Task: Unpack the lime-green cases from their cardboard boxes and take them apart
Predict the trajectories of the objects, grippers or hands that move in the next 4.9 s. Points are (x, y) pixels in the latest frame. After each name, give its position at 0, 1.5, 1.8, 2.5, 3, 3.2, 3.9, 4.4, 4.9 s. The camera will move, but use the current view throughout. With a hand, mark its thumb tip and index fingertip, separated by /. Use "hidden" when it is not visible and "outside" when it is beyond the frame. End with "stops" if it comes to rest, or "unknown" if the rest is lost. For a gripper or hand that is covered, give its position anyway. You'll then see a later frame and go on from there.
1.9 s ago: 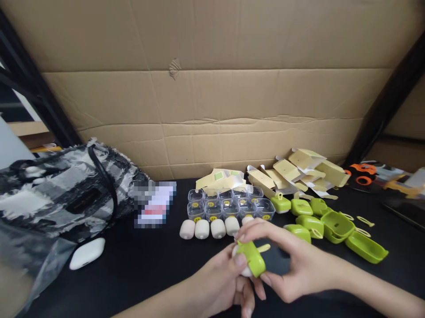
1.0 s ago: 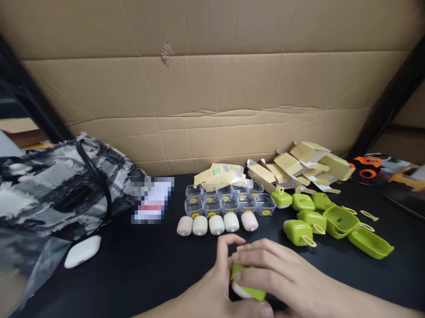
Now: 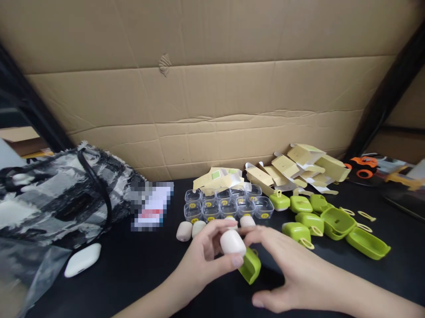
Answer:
lime-green case shell: (250, 266) (255, 263) (263, 259) (253, 260) (247, 260) (247, 258) (340, 254) stops
pale pink pod: (232, 244) (260, 220) stops
yellow loop strap: hidden (239, 259) (246, 256) (240, 258) (263, 248) (277, 245) hidden hidden hidden
left hand: (246, 262)/(234, 230) (255, 292)/(239, 239) (244, 248)/(243, 260) (241, 257)/(237, 272) (249, 275)/(243, 246) (243, 262)/(243, 243) (251, 276)/(259, 268) (259, 290)/(261, 283) (260, 291)/(262, 288)
right hand: (259, 294)/(242, 251) (257, 248)/(256, 245) (261, 241)/(266, 236) (246, 270)/(253, 269) (262, 255)/(269, 249) (274, 264)/(259, 258) (351, 271)/(345, 276) (359, 207)/(349, 197) (299, 244)/(282, 225)

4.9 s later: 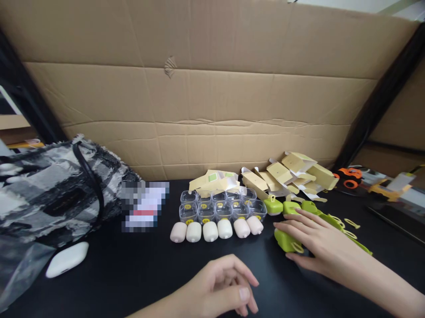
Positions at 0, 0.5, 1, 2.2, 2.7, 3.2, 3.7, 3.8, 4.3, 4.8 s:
lime-green case shell: (287, 239) (235, 270) (243, 276) (256, 272) (255, 269) (253, 271) (257, 257) (258, 255) (247, 256) (251, 263)
white pod: hidden (223, 265) (231, 287) (230, 270) (275, 225) (268, 222) stops
yellow loop strap: (297, 248) (249, 259) hidden hidden (256, 270) (253, 272) (240, 248) (241, 246) (235, 253) (233, 257)
left hand: (254, 291)/(255, 289) (239, 276)/(249, 258) (252, 307)/(237, 268) (251, 291)/(231, 239) (249, 315)/(253, 287) (247, 303)/(250, 292) (237, 273)/(235, 238) (238, 263)/(241, 253) (241, 257)/(231, 266) (241, 267)/(232, 258)
right hand: (290, 248)/(275, 229) (260, 290)/(229, 269) (248, 311)/(228, 283) (237, 303)/(220, 258) (281, 228)/(274, 222) (268, 223)/(270, 214) (254, 248)/(247, 239) (254, 247)/(248, 243) (244, 262)/(240, 266) (249, 272)/(254, 272)

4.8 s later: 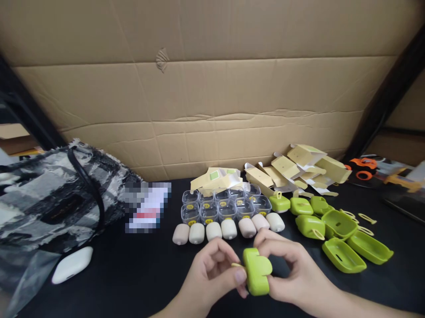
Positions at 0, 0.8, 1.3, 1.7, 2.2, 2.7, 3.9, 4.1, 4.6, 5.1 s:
lime-green case shell: (257, 271) (256, 289) (258, 290) (300, 234) (310, 257) stops
yellow loop strap: (236, 266) (332, 194) (357, 220) stops
lime-green case shell: (310, 226) (310, 226) (310, 226) (310, 226) (310, 226) (320, 231) (249, 303) (250, 306) (250, 305) (264, 280)
pale pink pod: hidden hidden hidden hidden hidden (318, 243) (236, 309) (237, 312) outside outside
left hand: (246, 274)/(237, 263) (251, 303)/(251, 272) (247, 294)/(255, 272) (250, 278)/(255, 259) (255, 283)/(258, 267) (256, 290)/(261, 278) outside/(264, 274) outside/(261, 275) outside/(264, 282) outside/(249, 294)
right hand: (256, 277)/(260, 278) (334, 193)/(340, 196) (284, 292)/(255, 248) (301, 253)/(290, 220) (318, 240)/(308, 227) (325, 222)/(322, 223) outside/(219, 292) outside/(223, 299) outside/(223, 309) (271, 310)/(254, 262)

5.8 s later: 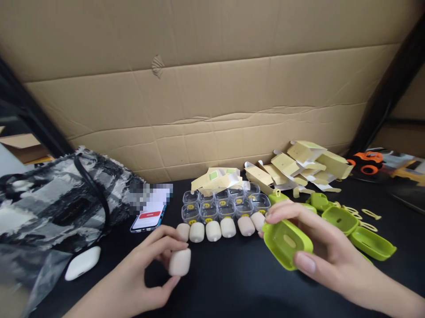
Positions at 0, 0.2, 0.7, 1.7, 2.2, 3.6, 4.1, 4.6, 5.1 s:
lime-green case shell: (288, 244) (289, 252) (253, 256) (249, 268) (247, 278) (295, 218) (299, 224) (299, 231) (299, 231)
yellow loop strap: (289, 240) (290, 249) (250, 253) (236, 262) (236, 284) hidden hidden (366, 191) (368, 200)
left hand: (177, 274)/(192, 255) (176, 269)/(188, 253) (235, 257)/(248, 247) (239, 266)/(230, 273) (257, 301)/(246, 262) (237, 266)/(251, 258) (238, 268)/(251, 260) (236, 300)/(247, 310) (172, 285)/(195, 259)
right hand: (286, 251)/(270, 223) (287, 264)/(269, 230) (265, 279)/(263, 245) (241, 279)/(242, 281) (255, 284)/(259, 282) (291, 230)/(289, 209) (297, 231)/(289, 215) (369, 192)/(364, 190) (322, 190)/(315, 190)

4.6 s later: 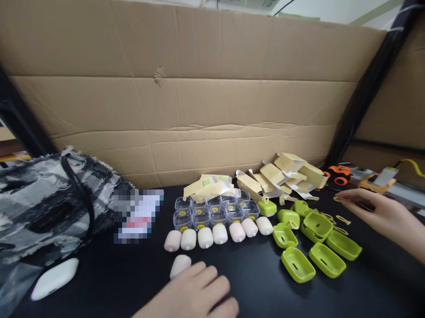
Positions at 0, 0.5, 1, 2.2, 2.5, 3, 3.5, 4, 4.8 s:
yellow loop strap: (339, 200) (340, 207) (342, 215) stops
lime-green case shell: (267, 208) (267, 208) (268, 207) (252, 278) (245, 291) (245, 294) (255, 284) (268, 260) (254, 264)
pale pink pod: hidden hidden hidden (236, 276) (235, 303) (236, 305) (214, 283) (198, 266) (193, 257)
yellow loop strap: (266, 201) (266, 201) (267, 200) (261, 263) hidden hidden hidden (269, 253) (254, 257)
left hand: (229, 305)/(239, 316) (162, 296)/(187, 268) (162, 268)/(177, 256) (249, 289)/(257, 276) outside/(249, 280) outside/(248, 280) unknown
right hand: (342, 201)/(338, 199) (305, 198)/(299, 198) (264, 209)/(268, 200) (269, 300)/(246, 255) outside/(230, 288) outside/(224, 290) outside/(244, 271) (269, 291)/(259, 238) (255, 294)/(245, 248)

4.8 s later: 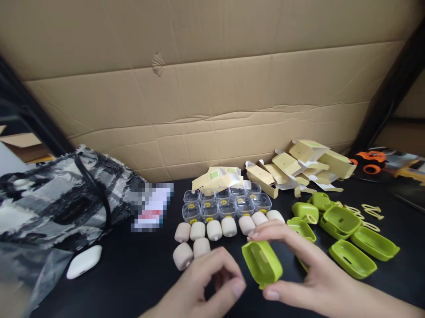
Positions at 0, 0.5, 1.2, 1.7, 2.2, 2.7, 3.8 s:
lime-green case shell: (262, 262) (241, 276) (242, 281) (283, 209) (279, 203) stops
yellow loop strap: (263, 256) (252, 263) (252, 271) (242, 278) (246, 280) (269, 246) hidden
left hand: (241, 281)/(239, 287) (255, 281)/(247, 278) (252, 291)/(249, 287) (242, 284)/(233, 291) (249, 288)/(240, 294) (260, 306)/(253, 292) (252, 287)/(254, 302)
right hand: (265, 291)/(254, 244) (252, 270)/(252, 263) (255, 288)/(248, 272) (286, 223)/(279, 206) (289, 204)/(282, 206) (276, 245)/(274, 247) (309, 212)/(289, 192)

